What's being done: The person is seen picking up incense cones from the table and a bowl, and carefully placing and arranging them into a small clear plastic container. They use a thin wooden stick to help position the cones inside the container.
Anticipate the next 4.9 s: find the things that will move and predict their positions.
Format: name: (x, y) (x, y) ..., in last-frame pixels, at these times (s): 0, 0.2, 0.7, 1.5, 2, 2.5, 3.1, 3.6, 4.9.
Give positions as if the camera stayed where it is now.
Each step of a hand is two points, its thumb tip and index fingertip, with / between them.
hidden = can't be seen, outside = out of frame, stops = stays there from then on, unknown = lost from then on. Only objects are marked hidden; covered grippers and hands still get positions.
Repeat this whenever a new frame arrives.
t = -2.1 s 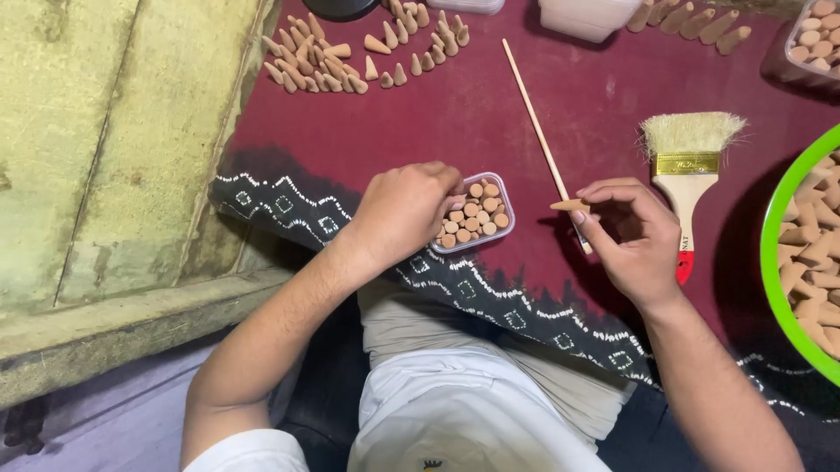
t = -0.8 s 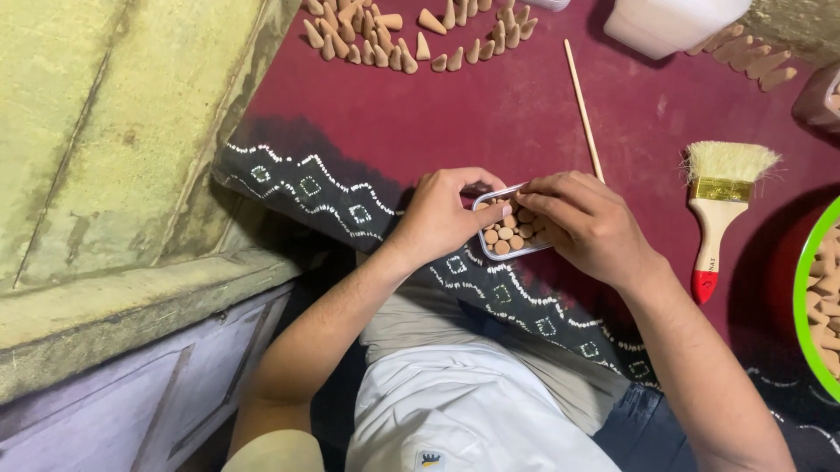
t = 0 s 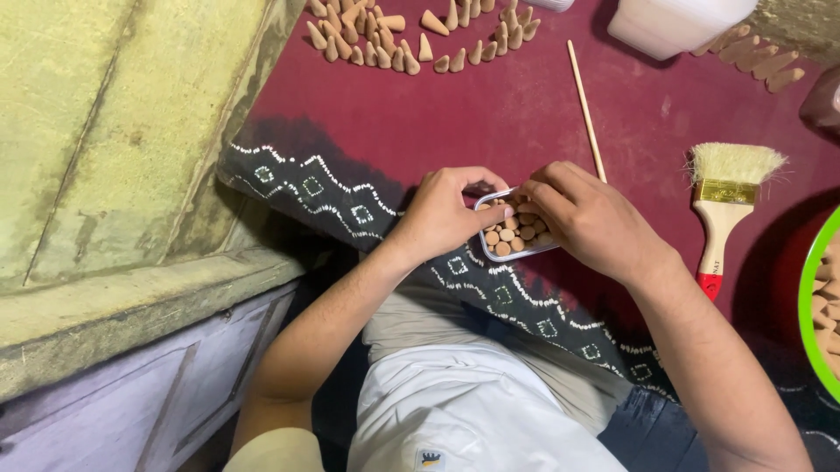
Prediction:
left hand: (508, 218)/(509, 193) (508, 217)/(510, 195) (509, 218)/(510, 192) (517, 254)/(533, 199) (514, 247)/(525, 203) (515, 245)/(526, 199) (517, 246)/(525, 199) (518, 249)/(528, 201) (521, 257)/(529, 198)
right hand: (529, 200)/(527, 189) (537, 202)/(525, 198) (557, 217)/(523, 207) (542, 208)/(542, 192) (536, 200)/(539, 189) (531, 205)/(532, 190) (530, 202)/(535, 188) (546, 204)/(550, 189) (597, 221)/(567, 192)

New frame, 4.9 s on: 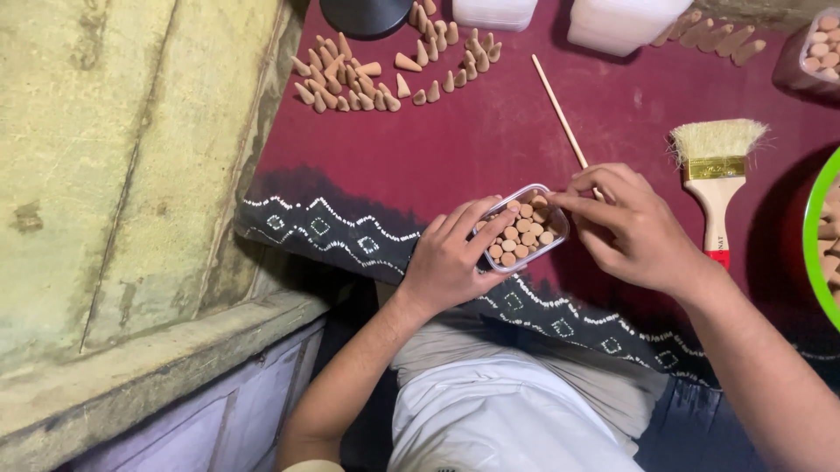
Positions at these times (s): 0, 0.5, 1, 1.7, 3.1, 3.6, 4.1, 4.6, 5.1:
tan incense cone: (420, 96) (420, 96) (434, 111) (545, 195) hidden hidden hidden hidden hidden
pale tan incense cone: (403, 87) (403, 87) (403, 87) (403, 87) (403, 87) (410, 82) (417, 77) (502, 203) (560, 238)
left hand: (520, 263)/(515, 207) (430, 119)/(428, 90) (439, 113)/(436, 105) (481, 194)/(479, 175) (414, 100)/(414, 83) (409, 82)/(397, 80) (402, 85)/(399, 90) (497, 216)/(508, 184) (554, 248)/(546, 226)
right hand: (585, 218)/(550, 196) (632, 190)/(620, 175) (644, 191)/(632, 182) (562, 195)/(559, 181) (577, 201)/(570, 177) (605, 200)/(604, 180) (626, 202)/(625, 183) (597, 233)/(590, 221) (564, 245)/(569, 238)

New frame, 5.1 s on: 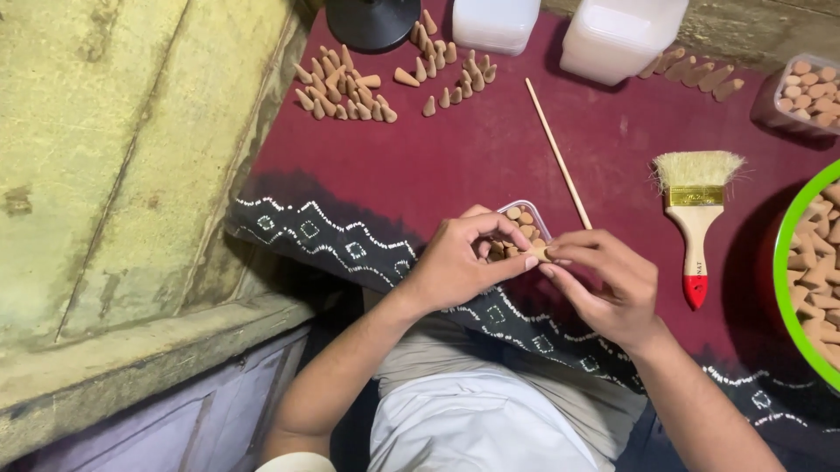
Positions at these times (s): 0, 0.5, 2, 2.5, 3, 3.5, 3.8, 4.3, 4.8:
small clear plastic container of incense cones: (513, 233) (510, 238) (508, 243) (504, 247) (500, 247) (503, 244) (499, 244) (508, 238) (508, 233)
pale tan incense cone: (538, 254) (524, 230) hidden hidden hidden hidden hidden hidden hidden
left hand: (532, 264)/(526, 242) (526, 266)/(527, 244) (507, 264)/(482, 224) (503, 261)/(481, 226) (503, 269)/(480, 231) (511, 282)/(483, 232) (508, 271)/(485, 240) (519, 272)/(518, 247) (521, 271)/(530, 257)
right hand: (542, 261)/(546, 255) (541, 230)/(539, 234) (523, 227)/(511, 224) (498, 228)/(490, 227) (505, 230)/(500, 236) (525, 239)/(496, 219) (521, 234)/(502, 228) (524, 275)/(521, 226) (550, 262)/(537, 259)

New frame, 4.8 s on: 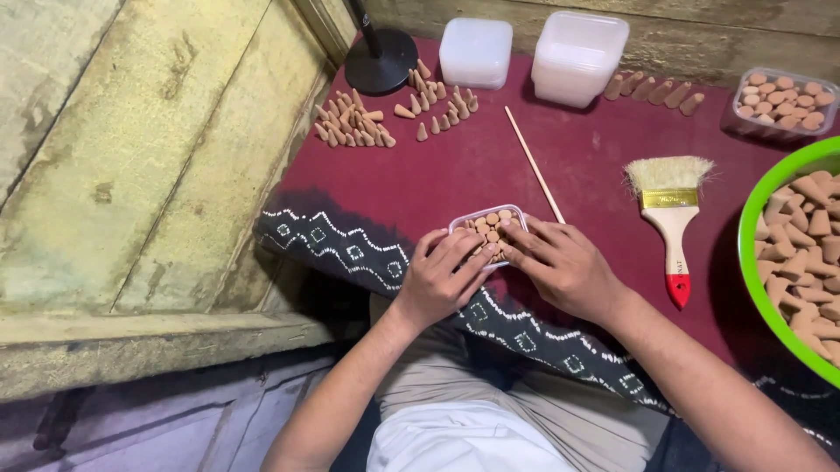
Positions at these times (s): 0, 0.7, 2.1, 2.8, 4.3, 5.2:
small clear plastic container of incense cones: (488, 237) (491, 245) (494, 264) (490, 261) (496, 247) (522, 247)
left hand: (492, 264)/(497, 249) (490, 279)/(472, 233) (469, 271)/(481, 257) (479, 281)/(480, 266) (483, 267)/(470, 237) (498, 257)/(518, 233)
right hand: (518, 255)/(504, 251) (518, 262)/(514, 239) (517, 275)/(505, 258) (512, 280)/(501, 261) (520, 275)/(526, 249) (527, 258)/(543, 236)

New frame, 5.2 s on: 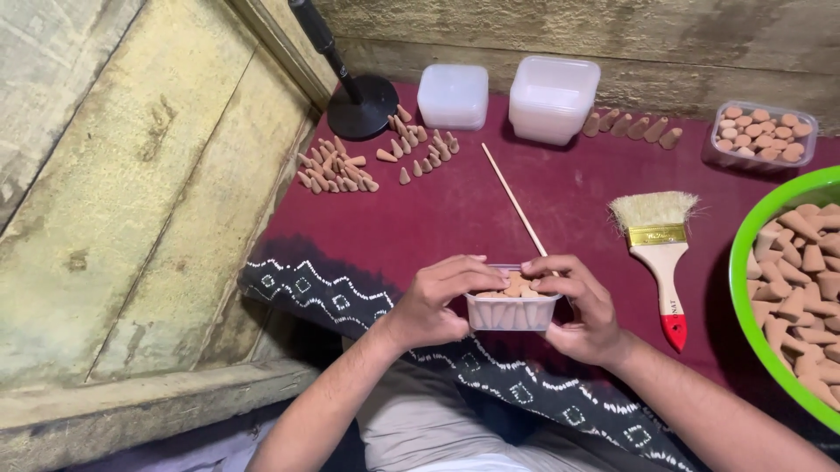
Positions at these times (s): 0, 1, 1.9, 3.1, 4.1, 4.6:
small clear plastic container of incense cones: (512, 298) (506, 300) (481, 262) (474, 263) (471, 268) (471, 273)
left hand: (489, 308)/(507, 286) (482, 304)/(497, 288) (453, 275)/(459, 260) (465, 293)/(453, 262) (465, 299)/(452, 263) (465, 303)/(453, 269)
right hand: (519, 307)/(533, 286) (518, 317)/(525, 289) (510, 297)/(510, 257) (507, 292)/(494, 269) (507, 298)/(492, 279) (507, 299)/(490, 284)

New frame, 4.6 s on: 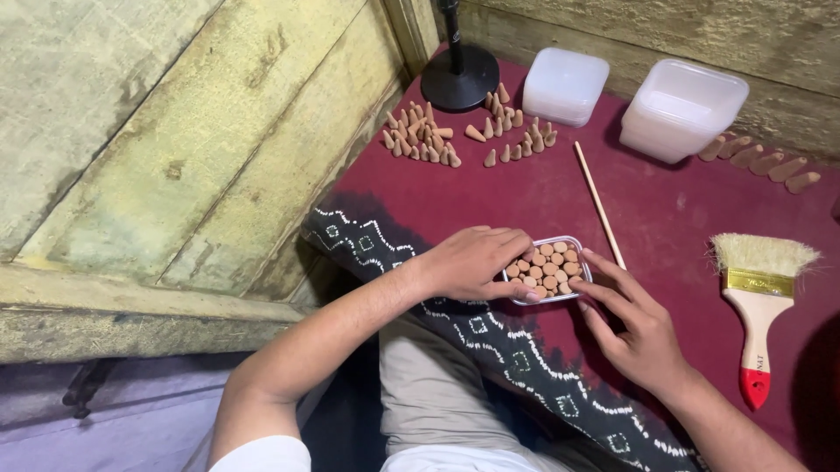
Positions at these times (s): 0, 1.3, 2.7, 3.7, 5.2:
tan incense cone: hidden hidden (535, 276) (535, 259) hidden
left hand: (535, 298)/(526, 261) (486, 106)/(495, 107) (518, 263)/(525, 258) (522, 265)/(523, 260) (513, 262)/(519, 259)
right hand: (580, 305)/(567, 286) (587, 308)/(575, 283) (536, 304)/(557, 270) (535, 252)/(539, 246) (524, 265)/(520, 256)

